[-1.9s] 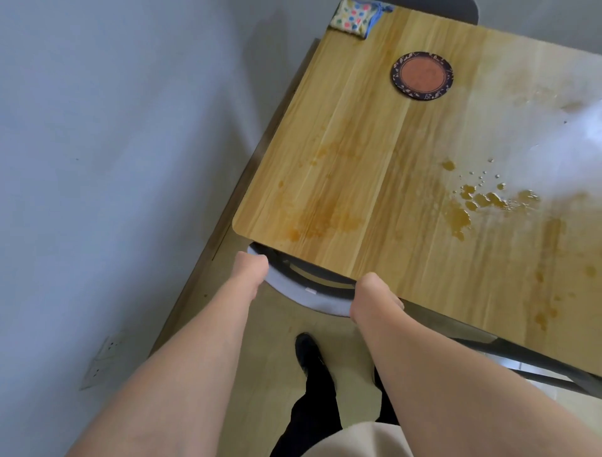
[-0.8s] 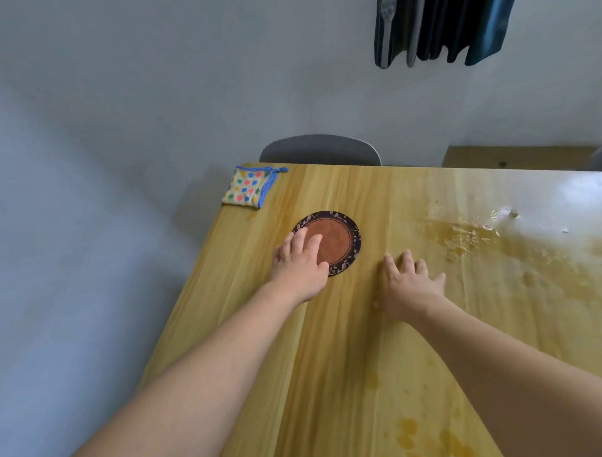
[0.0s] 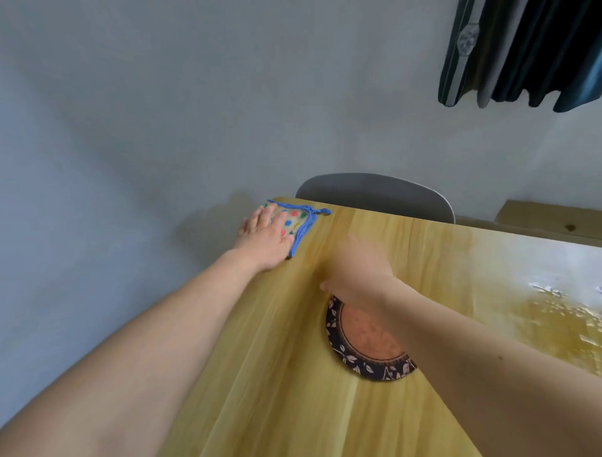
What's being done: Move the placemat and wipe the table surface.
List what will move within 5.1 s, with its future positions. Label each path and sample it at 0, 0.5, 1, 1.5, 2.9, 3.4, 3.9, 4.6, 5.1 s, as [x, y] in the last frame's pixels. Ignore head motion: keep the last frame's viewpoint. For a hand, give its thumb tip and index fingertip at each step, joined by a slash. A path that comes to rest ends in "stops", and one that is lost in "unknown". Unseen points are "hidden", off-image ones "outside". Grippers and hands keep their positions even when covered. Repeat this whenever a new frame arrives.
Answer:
polka-dot cloth with blue trim: [284, 226] [290, 222] [276, 265] [284, 228] [318, 238] [302, 288] [297, 303] [264, 290] [252, 297]
left hand: [289, 232]/[283, 209] [304, 215]/[300, 197] [290, 257]/[287, 231] [299, 221]/[295, 201] [333, 229]/[325, 209] [316, 281]/[314, 251] [310, 302]/[309, 270] [271, 296]/[271, 267] [259, 305]/[258, 273]
right hand: [321, 276]/[340, 235] [319, 261]/[339, 228] [317, 258]/[338, 229] [351, 275]/[365, 248] [357, 274]/[374, 247] [359, 273]/[374, 249] [358, 273]/[373, 248] [303, 384]/[322, 351] [303, 384]/[319, 352]

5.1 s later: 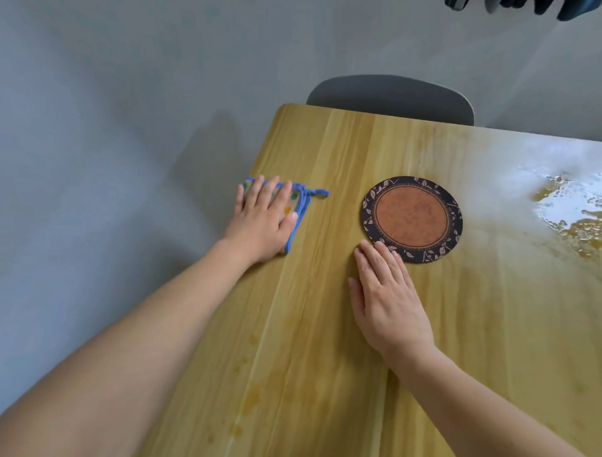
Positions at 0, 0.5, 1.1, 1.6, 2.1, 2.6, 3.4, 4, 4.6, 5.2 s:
polka-dot cloth with blue trim: [269, 214] [277, 298] [265, 338] [262, 280] [242, 265] [268, 278] [298, 316] [280, 315] [240, 304] [217, 359]
left hand: [291, 213]/[282, 183] [302, 300]/[294, 262] [294, 349]/[288, 302] [286, 283]/[277, 242] [265, 269]/[259, 227] [295, 276]/[286, 238] [325, 323]/[319, 278] [306, 321]/[292, 272] [265, 304]/[258, 257] [245, 368]/[244, 312]
right hand: [355, 276]/[361, 250] [354, 275]/[361, 249] [354, 275]/[362, 248] [353, 278]/[361, 250] [353, 278]/[361, 249] [353, 278]/[360, 249] [356, 274]/[362, 248] [354, 277]/[359, 250] [357, 285]/[357, 258] [342, 391]/[349, 341]

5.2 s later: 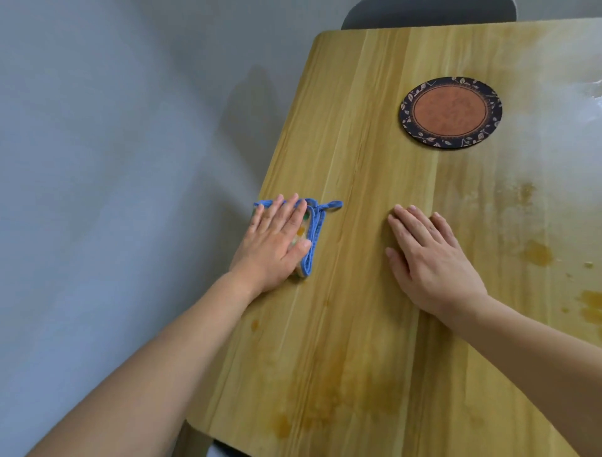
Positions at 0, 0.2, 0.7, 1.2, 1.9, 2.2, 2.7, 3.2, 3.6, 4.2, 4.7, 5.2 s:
polka-dot cloth with blue trim: [282, 236] [266, 282] [285, 245] [296, 237] [323, 253] [319, 327] [312, 343] [248, 343] [237, 354] [223, 372] [262, 395] [323, 425]
left hand: [306, 239]/[301, 200] [288, 287]/[285, 245] [306, 249]/[300, 208] [320, 236]/[312, 199] [351, 257]/[341, 217] [347, 334]/[341, 286] [339, 354]/[339, 304] [274, 342]/[257, 298] [251, 337]/[214, 322] [240, 354]/[203, 335] [278, 370]/[230, 355] [341, 400]/[286, 385]

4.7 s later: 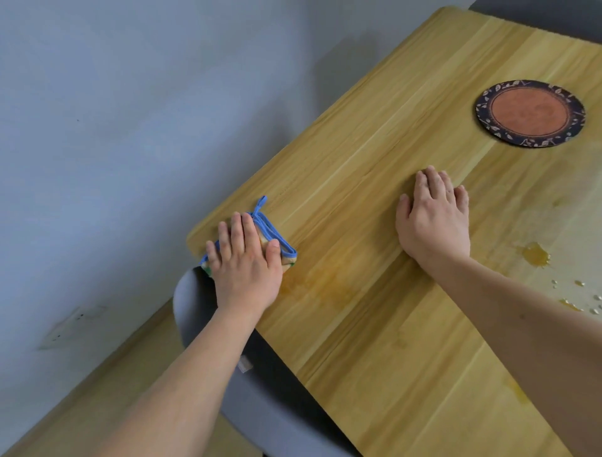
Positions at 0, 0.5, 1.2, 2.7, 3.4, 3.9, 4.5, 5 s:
polka-dot cloth with blue trim: [248, 252] [283, 288] [270, 250] [338, 350] [317, 318] [310, 308] [399, 335] [339, 274]
left hand: [269, 239]/[240, 213] [305, 277]/[270, 249] [291, 234]/[262, 209] [367, 340]/[322, 306] [339, 304]/[296, 275] [334, 292]/[291, 265] [430, 326]/[380, 293] [366, 256]/[324, 232]
right hand: [406, 194]/[426, 170] [407, 196]/[426, 173] [406, 195]/[425, 171] [405, 194]/[424, 170] [407, 196]/[424, 171] [452, 215]/[486, 170] [453, 220]/[477, 179] [453, 218]/[479, 177]

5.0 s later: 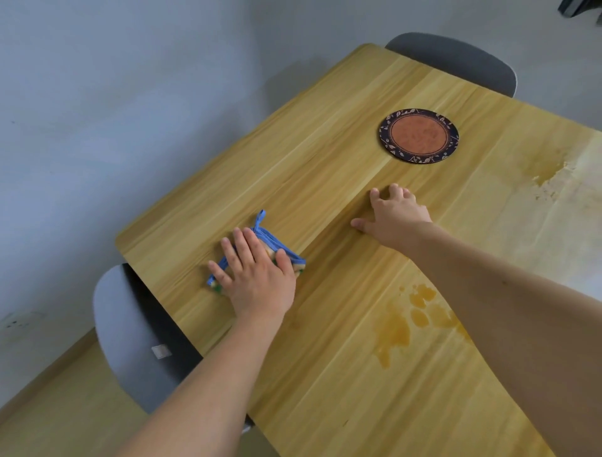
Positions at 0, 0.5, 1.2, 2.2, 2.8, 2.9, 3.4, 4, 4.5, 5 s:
round brown placemat with dark floral rim: [419, 136] [419, 136] [419, 136] [419, 136] [419, 136] [419, 136] [419, 136] [398, 126] [315, 157] [295, 161]
polka-dot cloth with blue trim: [255, 266] [327, 288] [360, 269] [362, 187] [384, 222] [394, 214] [398, 216] [398, 216] [398, 216] [395, 211]
left hand: [275, 250]/[242, 228] [350, 274]/[314, 251] [387, 257]/[350, 235] [381, 192]/[399, 165] [405, 233]/[419, 204] [417, 225]/[430, 197] [404, 149]/[409, 133] [367, 111]/[366, 108] [283, 144]/[287, 146] [387, 174]/[390, 159]
right hand: [352, 219]/[376, 187] [389, 214]/[398, 185] [414, 221]/[476, 175] [419, 217]/[462, 188] [453, 208]/[470, 197] [464, 204]/[470, 197] [489, 154]/[479, 154] [439, 130]/[435, 135] [358, 153]/[357, 157] [432, 147]/[432, 146]

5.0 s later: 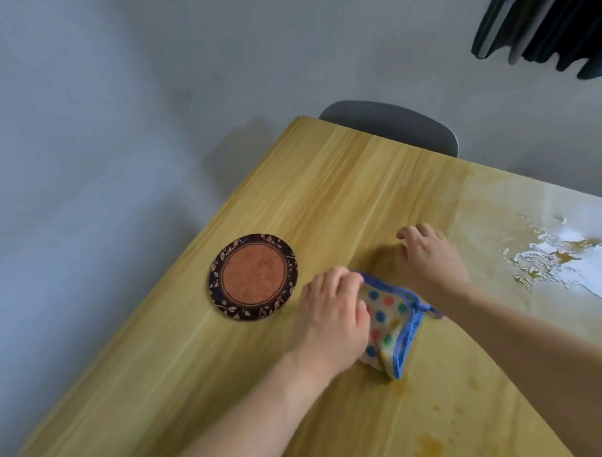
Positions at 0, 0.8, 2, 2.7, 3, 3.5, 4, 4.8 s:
polka-dot cloth with blue trim: [376, 322] [351, 269] [411, 249] [412, 219] [395, 195] [421, 176] [444, 189] [443, 188]
left hand: [360, 303]/[359, 279] [395, 254]/[364, 225] [463, 251]/[455, 218] [460, 211]/[453, 183] [435, 187]/[430, 163] [464, 167]/[457, 145] [490, 184]/[493, 160] [491, 183]/[492, 159]
right hand: [400, 244]/[400, 236] [479, 222]/[483, 203] [486, 199]/[505, 189] [485, 206]/[494, 200] [499, 215]/[526, 193] [499, 215]/[528, 185] [576, 186]/[565, 187] [595, 201]/[594, 187]

